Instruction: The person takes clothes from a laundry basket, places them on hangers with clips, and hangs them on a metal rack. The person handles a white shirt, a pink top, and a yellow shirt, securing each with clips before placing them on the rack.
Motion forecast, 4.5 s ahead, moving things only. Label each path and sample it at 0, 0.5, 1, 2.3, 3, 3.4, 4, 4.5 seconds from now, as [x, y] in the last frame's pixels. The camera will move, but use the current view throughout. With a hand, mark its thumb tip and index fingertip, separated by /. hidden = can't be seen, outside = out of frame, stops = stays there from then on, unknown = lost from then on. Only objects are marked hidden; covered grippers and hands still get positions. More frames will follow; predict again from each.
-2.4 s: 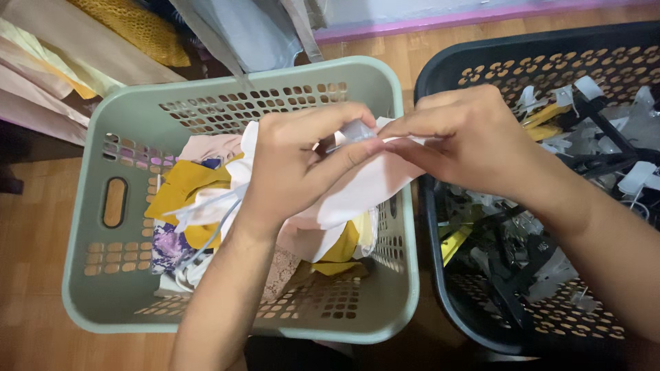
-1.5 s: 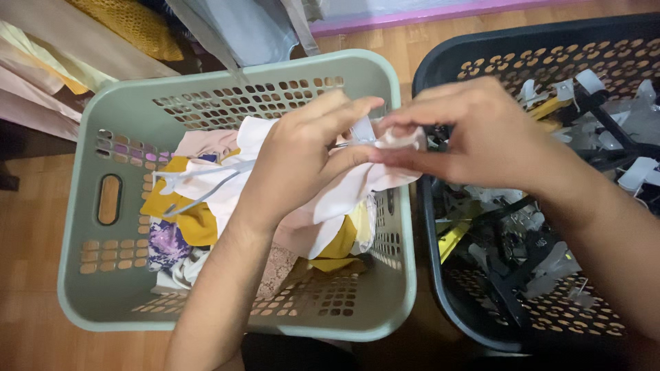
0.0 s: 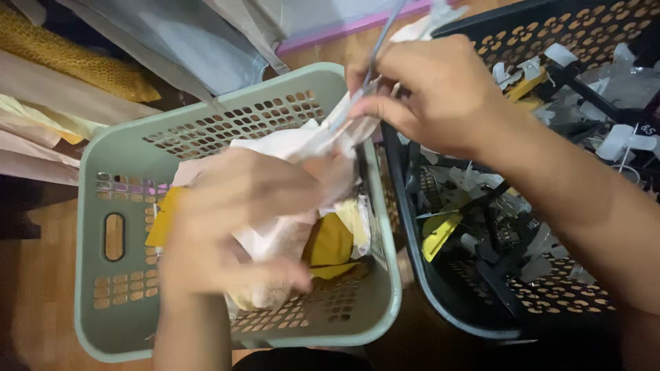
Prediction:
clear clip hanger with grey hook: [345, 111] [324, 123] [288, 114] hidden hidden hidden hidden hidden
left hand: [316, 260]/[315, 186] [317, 144]/[320, 120] [269, 126]/[264, 112] unknown
right hand: [348, 118]/[351, 83] [329, 131]/[321, 97] [422, 65]/[418, 10] unknown

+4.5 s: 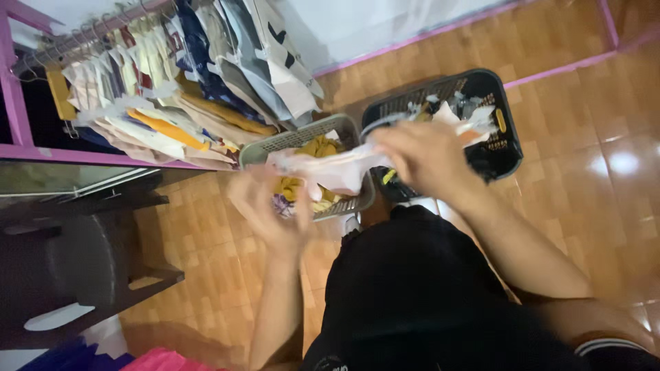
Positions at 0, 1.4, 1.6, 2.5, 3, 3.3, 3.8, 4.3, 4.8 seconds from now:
pale pink top: [340, 170] [355, 110] [337, 94] [334, 81] [326, 36] [306, 18] [307, 26] [312, 29] [303, 16]
clear clip hanger with grey hook: [371, 149] [334, 126] [334, 124] [336, 78] [313, 29] outside outside outside outside
left hand: [312, 176]/[273, 154] [329, 147]/[325, 120] [319, 139]/[322, 114] [334, 87]/[319, 44] [314, 17]/outside outside outside outside outside
right hand: [376, 148]/[375, 137] [318, 173]/[317, 127] [316, 168]/[332, 122] [337, 131]/[334, 94] [315, 60]/[308, 35] [303, 28]/[301, 8] [280, 23]/outside outside outside

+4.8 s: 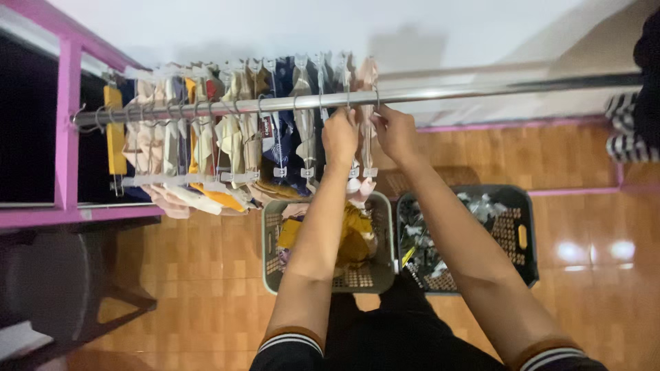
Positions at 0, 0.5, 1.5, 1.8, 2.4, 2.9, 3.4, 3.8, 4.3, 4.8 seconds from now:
pale pink top: [368, 124] [364, 120] [376, 155] [376, 155] [376, 155] [376, 155] [380, 156] [379, 146] stops
clear clip hanger with grey hook: [373, 113] [371, 118] [386, 137] [386, 137] [386, 137] [398, 100] [397, 131] [395, 130] [387, 126] [392, 132]
left hand: [353, 112]/[348, 114] [361, 186]/[357, 171] [398, 306]/[400, 295] [414, 317]/[410, 301] [364, 259]/[362, 248] [370, 120]/[377, 75] [373, 123]/[375, 93] [366, 129]/[372, 84] [365, 124]/[368, 92] [342, 133]/[352, 92]
right hand: [373, 119]/[376, 109] [365, 195]/[374, 163] [398, 314]/[399, 295] [417, 326]/[415, 303] [401, 282]/[400, 263] [372, 146]/[378, 108] [400, 121]/[397, 83] [397, 128]/[395, 89] [389, 131]/[392, 85] [392, 130]/[394, 89]

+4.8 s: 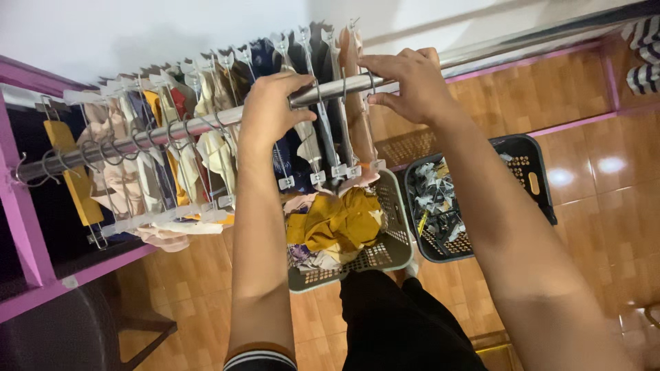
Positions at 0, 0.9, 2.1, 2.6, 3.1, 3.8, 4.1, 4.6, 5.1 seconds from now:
pale pink top: [359, 124] [356, 124] [341, 134] stops
clear clip hanger with grey hook: [369, 103] [363, 98] [346, 121] [346, 121] [346, 121] hidden hidden hidden hidden
left hand: [313, 119]/[312, 71] [337, 102]/[348, 58] [284, 49]/[266, 15] [371, 227]/[370, 224] [435, 296]/[431, 290] [422, 195]/[423, 189] [425, 188]/[426, 186] [408, 183]/[408, 175] [423, 174]/[429, 162]
right hand: [367, 103]/[359, 56] [364, 102]/[356, 59] [369, 156]/[369, 89] [415, 259]/[410, 238] [426, 277]/[422, 271] [451, 204]/[449, 203] [436, 198]/[436, 187] [432, 198]/[434, 191] [420, 197]/[421, 192]

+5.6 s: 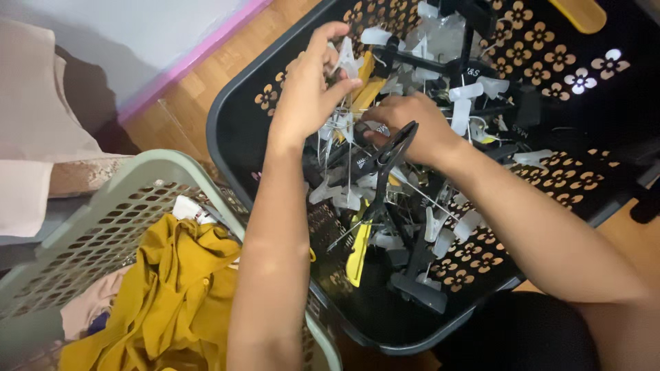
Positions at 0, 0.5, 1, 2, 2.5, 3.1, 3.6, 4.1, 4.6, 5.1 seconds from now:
metal hanger with clear clips: [338, 113] [301, 89] [329, 83] [379, 104] [389, 103] [407, 90] [365, 106] [365, 99] [391, 97] [391, 91]
metal hanger with clear clips: hidden [342, 154] [342, 154] [398, 86] [406, 87] [394, 139] [353, 128] [351, 144] [372, 131] [356, 139]
left hand: [359, 83]/[346, 28] [302, 42]/[288, 19] [348, 82]/[334, 37] [350, 110]/[353, 78] [320, 91]/[329, 86] [383, 124]/[409, 101] [358, 108]/[344, 93] [342, 97]/[363, 69] [365, 140]/[376, 107] [347, 117]/[345, 96]
right hand: [370, 134]/[367, 117] [355, 122]/[357, 94] [363, 136]/[352, 95] [386, 85]/[389, 75] [371, 100]/[383, 87] [378, 96]/[372, 83] [374, 107]/[367, 86] [381, 94]/[375, 86] [380, 103]/[375, 95] [388, 97]/[381, 95]

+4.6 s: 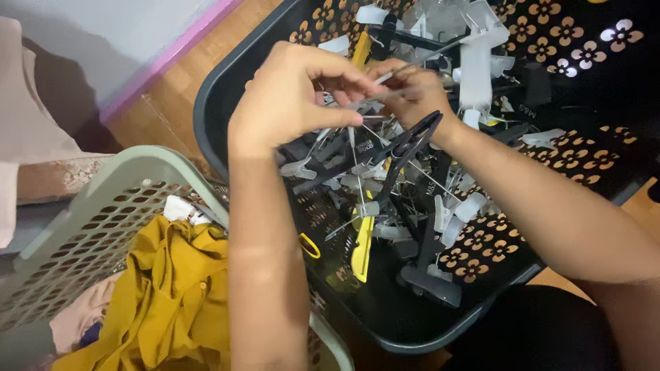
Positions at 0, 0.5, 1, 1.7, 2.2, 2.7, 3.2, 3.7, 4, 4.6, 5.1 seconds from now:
metal hanger with clear clips: [382, 80] [382, 76] [383, 75] [389, 69] [368, 68] [339, 53] [312, 22] [150, 287] [169, 301] [247, 294] [242, 263]
metal hanger with clear clips: [361, 108] [345, 119] [351, 142] [355, 143] [357, 134] [358, 136] [344, 140] hidden hidden hidden hidden
left hand: [355, 123]/[365, 88] [337, 101]/[334, 78] [333, 65]/[329, 46] [343, 54]/[345, 46] [352, 72]/[354, 64] [326, 57]/[330, 53] [287, 33]/[289, 23] [136, 293]/[134, 284] [157, 325]/[153, 310] [190, 336]/[172, 320] [196, 287]/[159, 267]
right hand: [371, 89]/[366, 82] [379, 82]/[372, 81] [376, 84]/[369, 72] [379, 76]/[365, 62] [379, 78]/[361, 72] [373, 93]/[359, 99] [430, 19]/[419, 7] [298, 222]/[266, 203] [246, 303]/[183, 272] [272, 277]/[270, 273] [247, 264]/[242, 257]

